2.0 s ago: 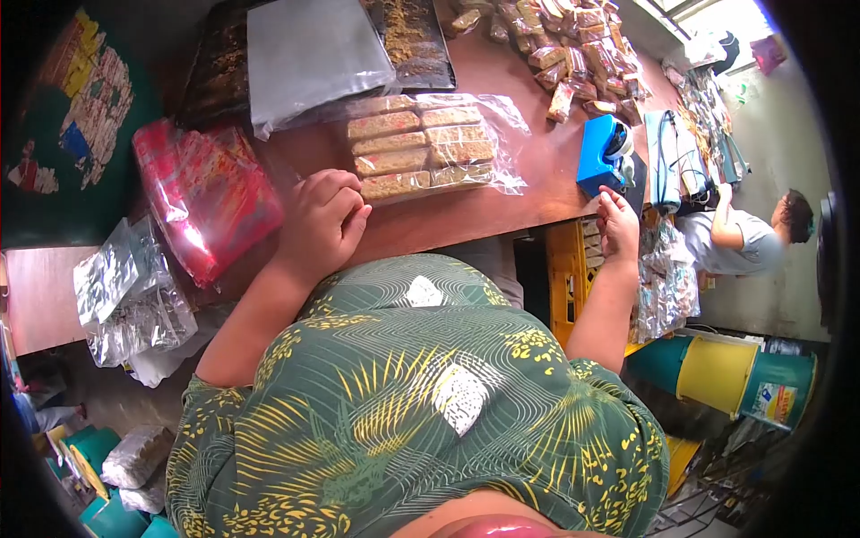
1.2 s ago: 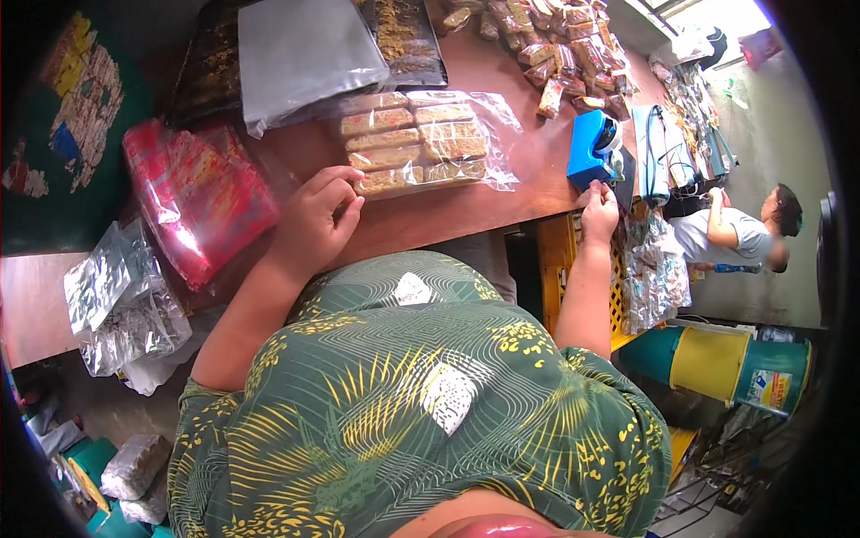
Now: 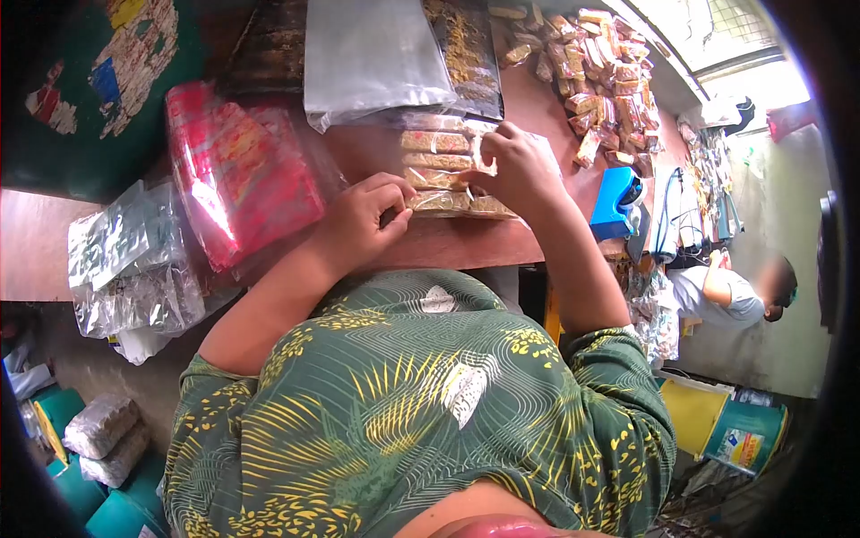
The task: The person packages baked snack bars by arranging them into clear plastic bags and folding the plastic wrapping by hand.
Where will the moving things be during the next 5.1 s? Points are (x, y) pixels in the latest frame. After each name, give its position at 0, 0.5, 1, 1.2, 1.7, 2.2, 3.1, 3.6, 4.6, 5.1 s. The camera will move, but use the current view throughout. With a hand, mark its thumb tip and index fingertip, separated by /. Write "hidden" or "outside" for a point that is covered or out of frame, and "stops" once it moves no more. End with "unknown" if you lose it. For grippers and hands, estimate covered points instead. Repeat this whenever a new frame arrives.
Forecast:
clear bag packed with snack bars: (457, 167) (466, 166) (443, 170) (538, 184) (495, 200) (496, 210) (519, 216) (544, 274) (522, 267) (521, 199)
left hand: (406, 214)/(394, 214) (404, 214)/(395, 210) (506, 242)/(532, 187) (504, 211)/(498, 140) (480, 239)/(478, 162) (468, 234)/(494, 164) (503, 209)/(518, 188) (517, 276)/(542, 248) (509, 331)/(551, 256) (511, 202)/(531, 180)
right hand: (466, 178)/(489, 160) (507, 213)/(527, 179) (532, 235)/(544, 224) (588, 243)/(651, 173) (510, 250)/(520, 192) (526, 255)/(514, 204) (560, 212)/(571, 203) (551, 278)/(565, 264) (521, 273)/(536, 255) (521, 206)/(525, 192)

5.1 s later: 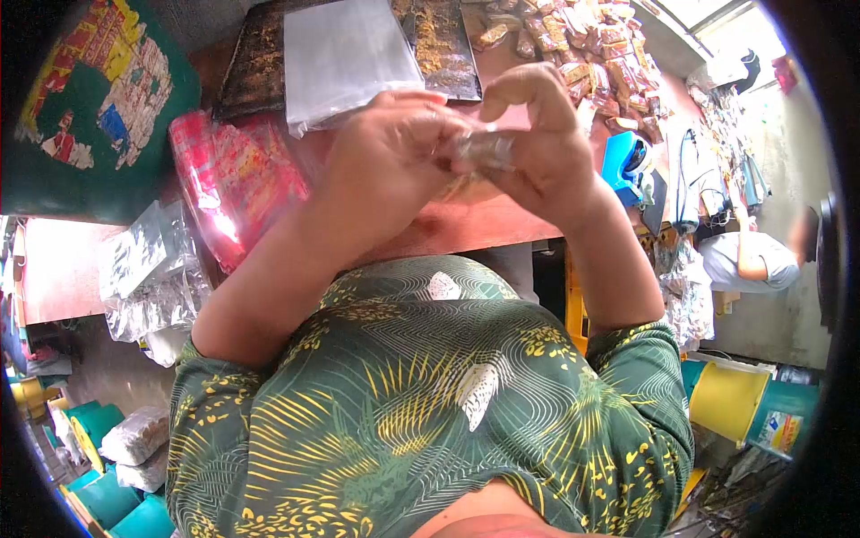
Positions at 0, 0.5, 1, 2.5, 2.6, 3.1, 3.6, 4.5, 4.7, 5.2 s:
clear bag packed with snack bars: (470, 164) (489, 170) (480, 178) (487, 160) (494, 163) (554, 206) (552, 212) (548, 198) stops
left hand: (456, 168)/(472, 142) (470, 164)/(473, 149) (460, 160)/(467, 134) (455, 130)/(436, 135) (457, 124)/(441, 132) (516, 162)/(500, 166) (526, 174)/(505, 177) (508, 150)/(504, 142) (501, 137)/(501, 138) (502, 130)/(503, 134)
right hand: (462, 169)/(456, 152) (486, 179)/(503, 112) (497, 163)/(495, 150) (487, 133)/(506, 145) (505, 134)/(521, 136) (637, 174)/(620, 177) (622, 192)/(622, 205) (638, 182)/(626, 186) (636, 176)/(629, 179) (607, 172)/(608, 170)

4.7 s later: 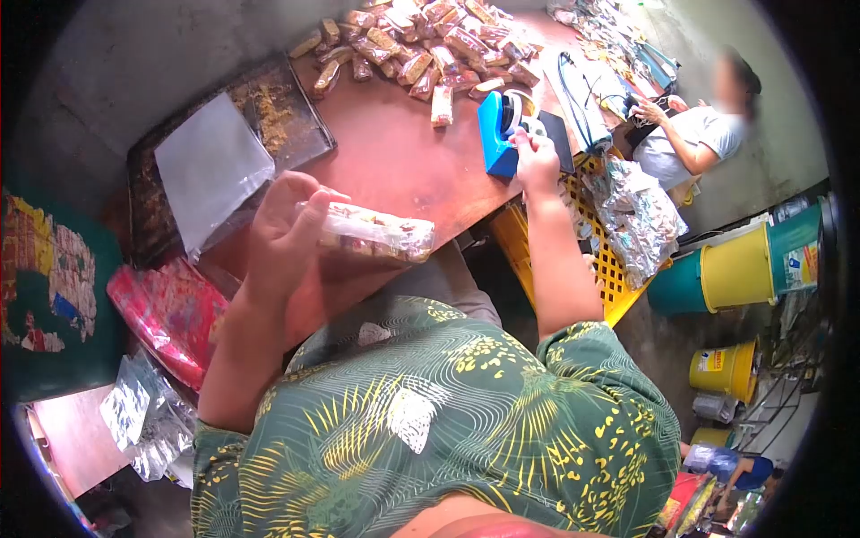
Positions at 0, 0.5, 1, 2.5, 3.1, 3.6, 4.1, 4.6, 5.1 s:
clear bag packed with snack bars: (371, 231) (376, 224) (382, 237) (567, 218) stops
clear plastic bag: hidden hidden hidden hidden hidden (206, 182) (293, 220) (368, 264) (304, 160)
left hand: (320, 192)/(323, 193) (323, 183)/(328, 184) (326, 198)/(328, 197) (387, 261)/(384, 250) (227, 218)/(209, 212) (213, 228)/(204, 221) (231, 244)/(223, 242) (342, 243)/(332, 224) (297, 230)/(297, 201)
right hand: (513, 131)/(510, 138) (435, 162)/(440, 157) (358, 212)/(379, 221) (542, 224)/(543, 213) (414, 178)/(422, 178) (245, 209)/(245, 203) (363, 207)/(362, 191) (357, 216)/(367, 216) (416, 104)/(424, 98)

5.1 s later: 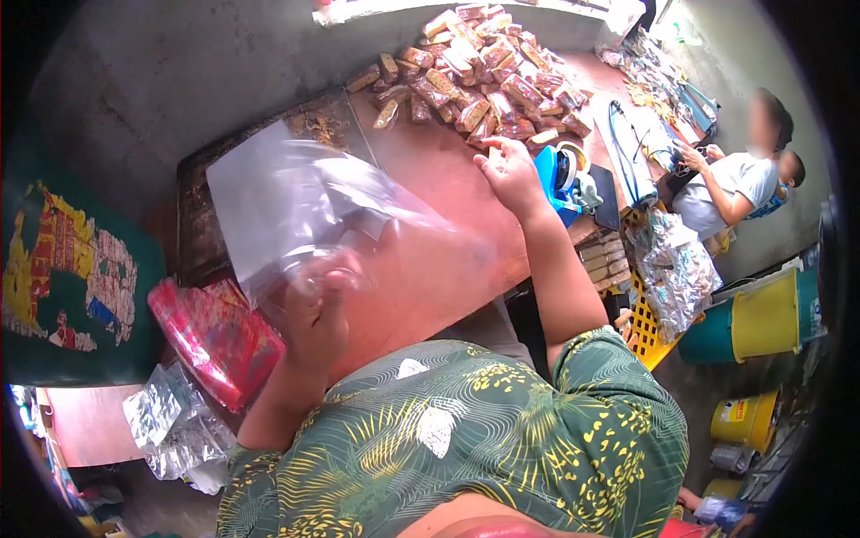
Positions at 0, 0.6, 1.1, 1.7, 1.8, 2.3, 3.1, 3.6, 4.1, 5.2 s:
clear plastic bag: (370, 215) (289, 208) (288, 214) (282, 223) (283, 225) (290, 229) (300, 217) (320, 206) stops
wrapped snack bar: hidden hidden (400, 68) (384, 200) (384, 200) (384, 200) (384, 200) (412, 187) (410, 158) (410, 158)
wrapped snack bar: hidden hidden hidden (437, 202) (437, 202) (437, 202) (414, 183) (389, 277) (392, 278) (376, 249)
wrapped snack bar: hidden (449, 140) (449, 140) (444, 137) (444, 142) (446, 164) (413, 169) (378, 257) (380, 258) (359, 238)
wrapped snack bar: hidden hidden hidden (472, 121) (472, 121) (472, 121) (472, 121) (472, 121) (495, 155) (433, 210)
left hand: (359, 286)/(359, 254) (361, 278)/(317, 228) (361, 279)/(322, 228) (367, 284)/(336, 233) (368, 284)/(337, 234) (372, 285)/(342, 234) (370, 282)/(342, 233) (390, 295)/(362, 241) (390, 298)/(358, 234) (321, 254)/(344, 226)
right hand: (476, 158)/(483, 151) (476, 47)/(496, 37) (447, 114)/(438, 83) (442, 153)/(442, 135) (441, 156)/(443, 141) (461, 199)/(468, 193) (433, 201)/(433, 186) (438, 220)/(436, 208) (503, 163)/(508, 158) (474, 227)/(479, 208)

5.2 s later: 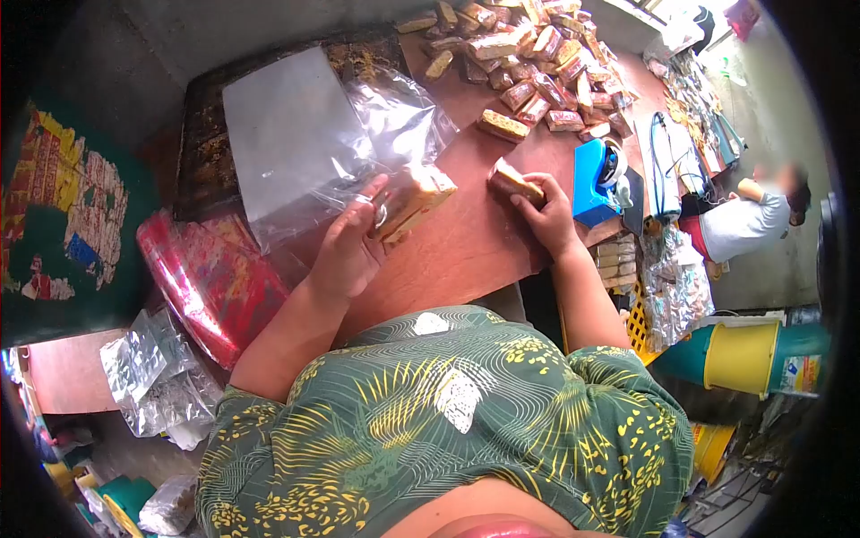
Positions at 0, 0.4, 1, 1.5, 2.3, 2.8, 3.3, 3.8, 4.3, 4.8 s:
clear plastic bag: (370, 145) (362, 153) (362, 160) (355, 154) (362, 160) (363, 161) (359, 162) (359, 156) (371, 176) (374, 172)
wrapped snack bar: (419, 206) (422, 234) (430, 233) (429, 235) (427, 238) (430, 236) (430, 235) (431, 233) (447, 269) (449, 269)
wrapped snack bar: (407, 191) (419, 214) (426, 212) (427, 209) (429, 208) (430, 205) (430, 206) (429, 208) (452, 253) (457, 250)
wrapped snack bar: (517, 183) (440, 254) (445, 243) (450, 206) (452, 182) (446, 177) (446, 175) (426, 216) (489, 343) (502, 373)
wrapped snack bar: hidden hidden hidden hidden hidden hidden (468, 61) (528, 129) (454, 231) (463, 230)
wrapped snack bar: hidden hidden hidden hidden hidden hidden hidden (513, 135) (523, 151) (523, 151)
left hand: (363, 203)/(385, 174) (425, 260)/(389, 178) (429, 279)/(406, 196) (425, 279)/(409, 193) (424, 282)/(413, 195) (426, 281)/(417, 194) (425, 279)/(415, 192) (425, 280)/(414, 195) (439, 303)/(438, 214) (438, 311)/(440, 214)
right hand: (513, 201)/(521, 182) (470, 260)/(461, 237) (426, 246)/(428, 196) (469, 108)/(474, 93) (438, 32)/(451, 16) (519, 15)/outside (472, 83)/(484, 62) (526, 150)/(541, 132) (468, 231)/(464, 226) (517, 120)/(524, 117)

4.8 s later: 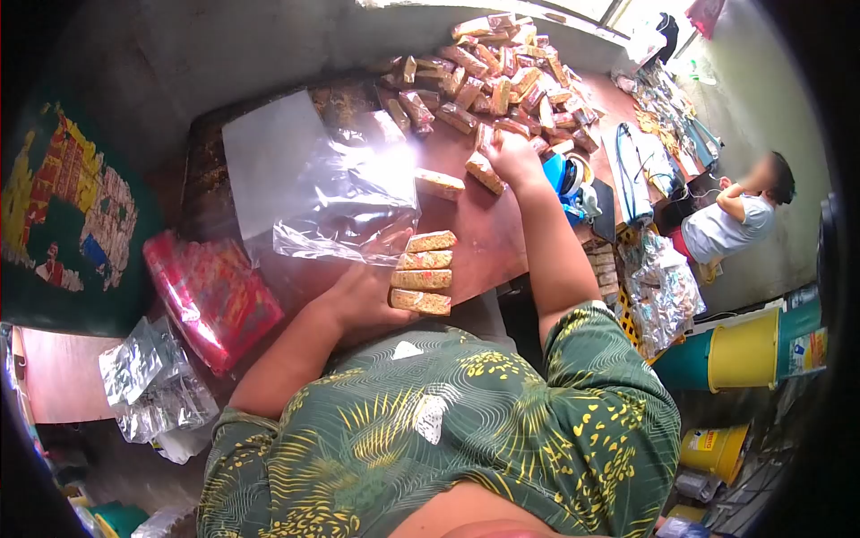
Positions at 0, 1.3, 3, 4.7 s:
clear plastic bag: (349, 195) (341, 205) (419, 212) (376, 260)
wrapped snack bar: (421, 280) (413, 278) (498, 313) (372, 276)
wrapped snack bar: (425, 260) (412, 260) (475, 304) (377, 260)
wrapped snack bar: (421, 303) (413, 296) (520, 322) (366, 297)
wrapped snack bar: (430, 242) (414, 244) (454, 296) (388, 246)
wrapped snack bar: (485, 137) (414, 230) (431, 297) (397, 242)
left hand: (412, 319)/(408, 229) (407, 304)/(388, 213) (402, 291)/(412, 249) (434, 323)/(456, 265)
right hand: (480, 145)/(487, 142) (418, 308)/(414, 243) (492, 277)/(457, 277) (399, 281)/(395, 249)

